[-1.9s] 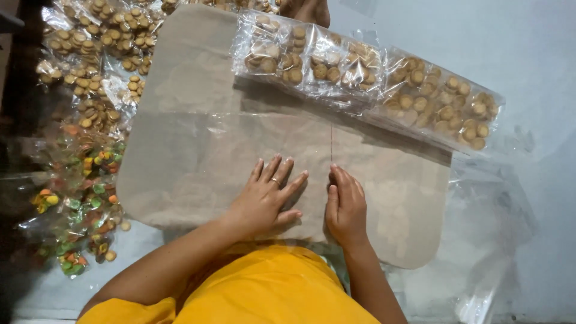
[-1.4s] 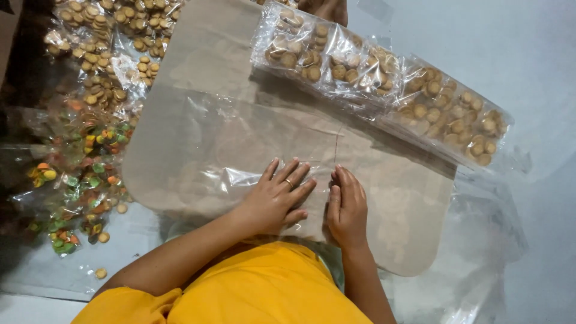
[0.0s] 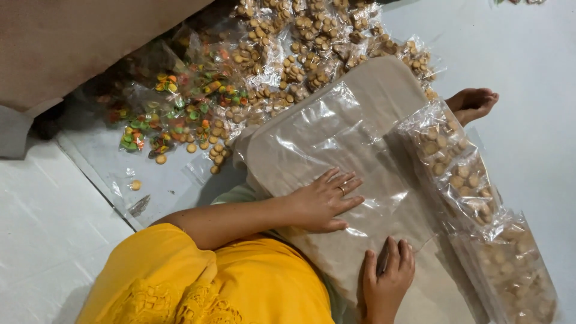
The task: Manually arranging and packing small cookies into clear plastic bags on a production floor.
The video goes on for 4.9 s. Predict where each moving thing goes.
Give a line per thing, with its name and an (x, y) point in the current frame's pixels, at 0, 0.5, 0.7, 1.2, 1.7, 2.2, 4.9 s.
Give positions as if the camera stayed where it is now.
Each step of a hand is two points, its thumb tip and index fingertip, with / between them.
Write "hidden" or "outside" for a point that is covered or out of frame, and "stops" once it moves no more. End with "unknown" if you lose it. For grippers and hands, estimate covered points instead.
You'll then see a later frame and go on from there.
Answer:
right hand: (369, 254)/(389, 241) (372, 253)/(391, 241) (373, 253)/(393, 240) (374, 252)/(394, 239) (376, 251)/(396, 239) (375, 252)/(395, 239) (411, 258)/(424, 252)

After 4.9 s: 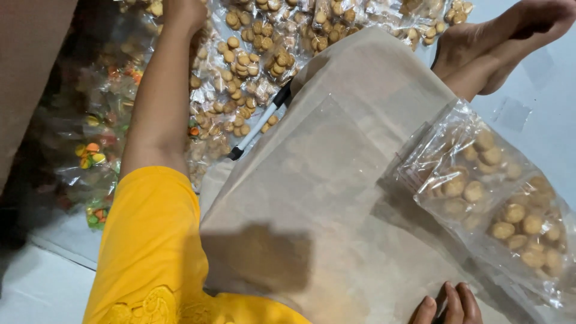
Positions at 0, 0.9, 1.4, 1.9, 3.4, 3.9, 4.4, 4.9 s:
small clear packet of round cookies: hidden (178, 179) outside outside outside outside outside outside
right hand: (431, 298)/(448, 288) outside outside outside outside outside outside outside

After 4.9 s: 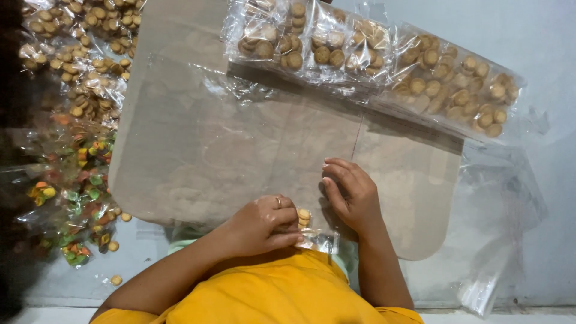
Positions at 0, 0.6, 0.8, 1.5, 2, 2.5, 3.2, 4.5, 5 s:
small clear packet of round cookies: (301, 218) (295, 177) (304, 181) (309, 186) (309, 185) (297, 178) (309, 190) stops
left hand: (300, 239)/(288, 230) (289, 181)/(285, 185) (302, 187)/(296, 191) (308, 195)/(303, 199) (307, 195)/(303, 197) (289, 181)/(288, 185) (305, 196)/(313, 183) (305, 196)/(303, 191) (303, 194)/(301, 192)
right hand: (325, 179)/(322, 167) (311, 193)/(313, 168) (306, 200)/(311, 169) (307, 196)/(308, 171) (307, 194)/(307, 171) (310, 200)/(316, 178) (314, 190)/(310, 181) (319, 192)/(312, 180) (320, 191)/(312, 182)

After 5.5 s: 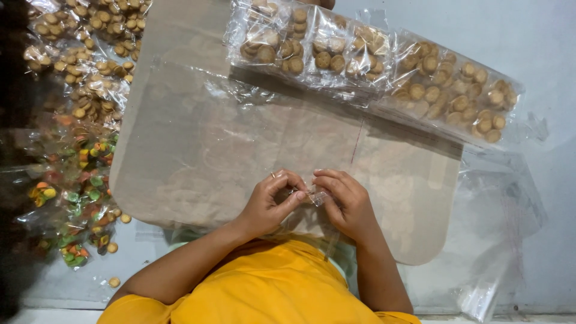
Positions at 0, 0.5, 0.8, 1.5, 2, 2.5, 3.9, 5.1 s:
small clear packet of round cookies: (311, 194) (307, 196) (309, 194) (306, 192) (312, 194) (310, 194) (303, 200) (299, 195)
left hand: (305, 194)/(304, 194) (295, 187)/(303, 191) (310, 202)/(308, 187) (297, 187)/(299, 187) (306, 201)/(304, 193) (306, 200)/(304, 193) (290, 185)/(300, 180) (286, 184)/(300, 179)
right hand: (322, 190)/(312, 182) (322, 190)/(312, 182) (326, 189)/(316, 182) (326, 188)/(322, 173) (331, 189)/(320, 184) (319, 194)/(315, 186) (327, 198)/(308, 191) (310, 202)/(306, 184)

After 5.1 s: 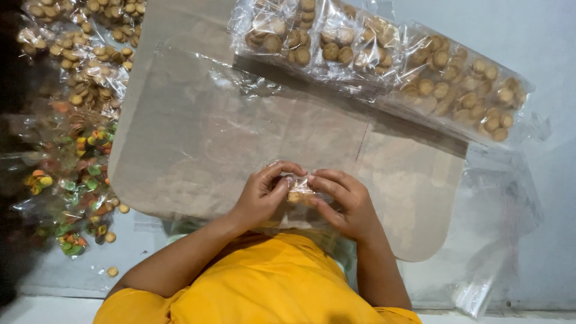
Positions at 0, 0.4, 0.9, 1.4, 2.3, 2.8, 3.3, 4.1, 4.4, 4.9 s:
small clear packet of round cookies: (301, 191) (307, 195) (305, 189) (305, 188) (355, 166) (381, 148) (403, 131) (397, 135) (376, 136) (396, 136)
left hand: (287, 179)/(302, 175) (303, 202)/(314, 180) (301, 201)/(311, 179) (300, 195)/(304, 183) (225, 186)/(224, 170) (112, 162)/(100, 149) (83, 136)/(68, 126) (96, 130)/(82, 114) (120, 118)/(105, 101) (33, 135)/(10, 120)
right hand: (312, 198)/(309, 180) (316, 199)/(313, 178) (312, 196)/(310, 174) (306, 201)/(306, 177) (363, 174)/(359, 167) unknown

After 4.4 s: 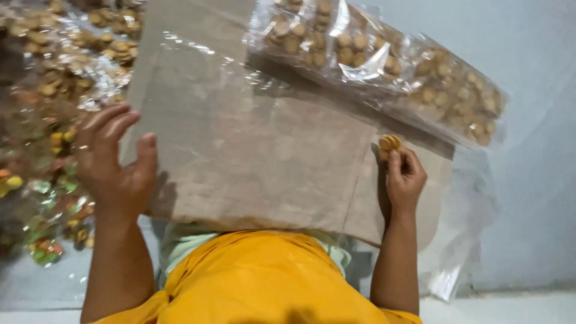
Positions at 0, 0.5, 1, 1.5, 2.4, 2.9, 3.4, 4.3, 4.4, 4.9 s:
small clear packet of round cookies: (389, 147) (403, 146) (392, 151) (394, 147) (390, 150) (389, 154) (383, 158) (310, 151) (292, 145) (256, 129)
large clear plastic bag: (254, 144) (254, 144) (254, 144) (254, 144) (263, 147) (268, 153) (271, 155) (248, 158) (249, 159) (259, 173)
left hand: (146, 135)/(133, 118) (42, 158)/(16, 142) (153, 180)/(137, 164) (257, 175)/(243, 132) (336, 169)/(331, 155) (332, 165)/(330, 156) (327, 167)/(333, 165) (348, 184)/(345, 184) (351, 186)/(345, 186) (357, 190)/(353, 192)
right hand: (394, 153)/(392, 151) (411, 152)/(408, 154) (400, 154)/(398, 155) (397, 154)/(410, 138) (388, 160)/(401, 149) (389, 162)/(401, 155) (385, 166)/(395, 157) (331, 182)/(317, 167) (309, 169)/(292, 156) (273, 160)/(252, 135)

